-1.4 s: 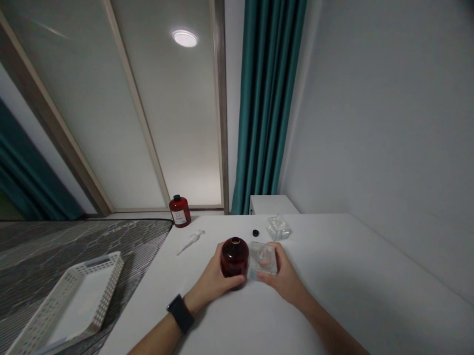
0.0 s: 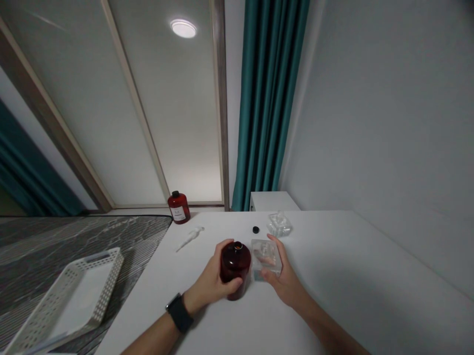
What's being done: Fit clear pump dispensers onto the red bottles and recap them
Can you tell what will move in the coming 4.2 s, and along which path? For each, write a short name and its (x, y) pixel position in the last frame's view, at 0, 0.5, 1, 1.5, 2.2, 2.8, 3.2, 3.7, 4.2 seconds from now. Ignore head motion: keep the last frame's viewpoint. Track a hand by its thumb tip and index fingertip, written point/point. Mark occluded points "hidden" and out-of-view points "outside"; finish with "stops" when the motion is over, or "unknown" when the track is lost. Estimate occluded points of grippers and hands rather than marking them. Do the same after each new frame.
open dark red bottle: (236, 268) (234, 267) (229, 260) (231, 263) stops
right hand: (261, 268)/(267, 237) (256, 273)/(268, 233) (258, 274)/(271, 231) (257, 277)/(268, 233) (260, 280)/(264, 235) (263, 277)/(264, 241) (262, 277)/(260, 240) (259, 276)/(257, 239) (257, 275)/(255, 238)

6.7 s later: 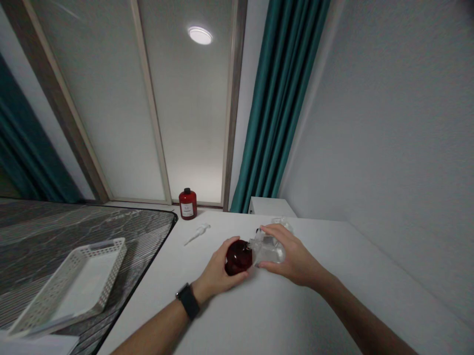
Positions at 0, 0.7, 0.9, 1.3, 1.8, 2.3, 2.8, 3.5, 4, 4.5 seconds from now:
right hand: (261, 263)/(259, 229) (260, 261)/(257, 228) (260, 259)/(256, 227) (258, 258)/(255, 227) (257, 255)/(253, 224) stops

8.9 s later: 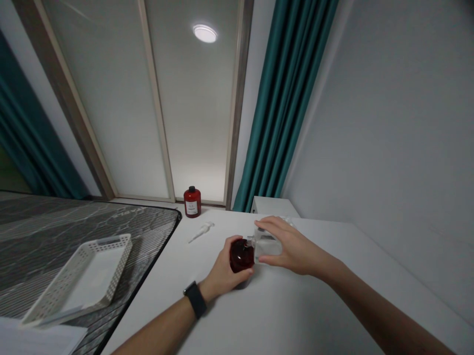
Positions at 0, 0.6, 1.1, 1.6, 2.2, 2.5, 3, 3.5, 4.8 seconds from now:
open dark red bottle: (241, 258) (240, 256) (240, 256) (240, 256) (241, 256) (240, 258) (243, 256) (245, 257) (256, 258)
clear square bottle: (268, 244) (266, 243) (266, 243) (266, 242) (267, 245) (264, 241) (266, 244) (268, 243) (257, 216)
left hand: (252, 271)/(242, 239) (251, 268)/(241, 238) (251, 267)/(241, 237) (252, 268)/(241, 237) (251, 268)/(242, 238) (250, 268)/(242, 237) (249, 267)/(241, 236) (249, 266)/(243, 236) (254, 210)/(257, 207)
right hand: (260, 259)/(251, 225) (258, 257)/(248, 224) (258, 257)/(247, 224) (258, 256)/(249, 224) (260, 258)/(251, 225) (261, 250)/(258, 223) (265, 247)/(269, 233) (264, 245)/(271, 235) (254, 224)/(262, 208)

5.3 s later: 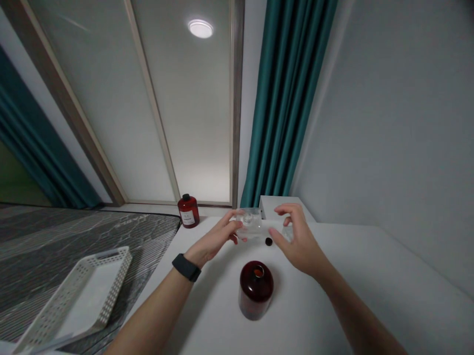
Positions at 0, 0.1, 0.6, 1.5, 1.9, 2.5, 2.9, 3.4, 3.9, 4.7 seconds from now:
open dark red bottle: (256, 289) (256, 289) (254, 279) (253, 270) stops
clear square bottle: (249, 223) (245, 220) (242, 218) (241, 215) (245, 217) (252, 226) (254, 228) stops
left hand: (244, 223)/(247, 214) (241, 221)/(243, 212) (235, 219)/(240, 210) (235, 217)/(239, 206) (239, 219)/(242, 208) (248, 230)/(248, 212) (250, 237)/(249, 214) (252, 237)/(251, 213) (251, 242)/(251, 213) (252, 243)/(249, 210)
right hand: (269, 232)/(271, 215) (272, 257)/(263, 241) (259, 298)/(249, 265) (260, 288)/(246, 249) (264, 226)/(260, 213) (258, 232)/(256, 213) (261, 236)/(258, 215) (262, 238)/(261, 216) (261, 239)/(258, 218) (262, 242)/(259, 218)

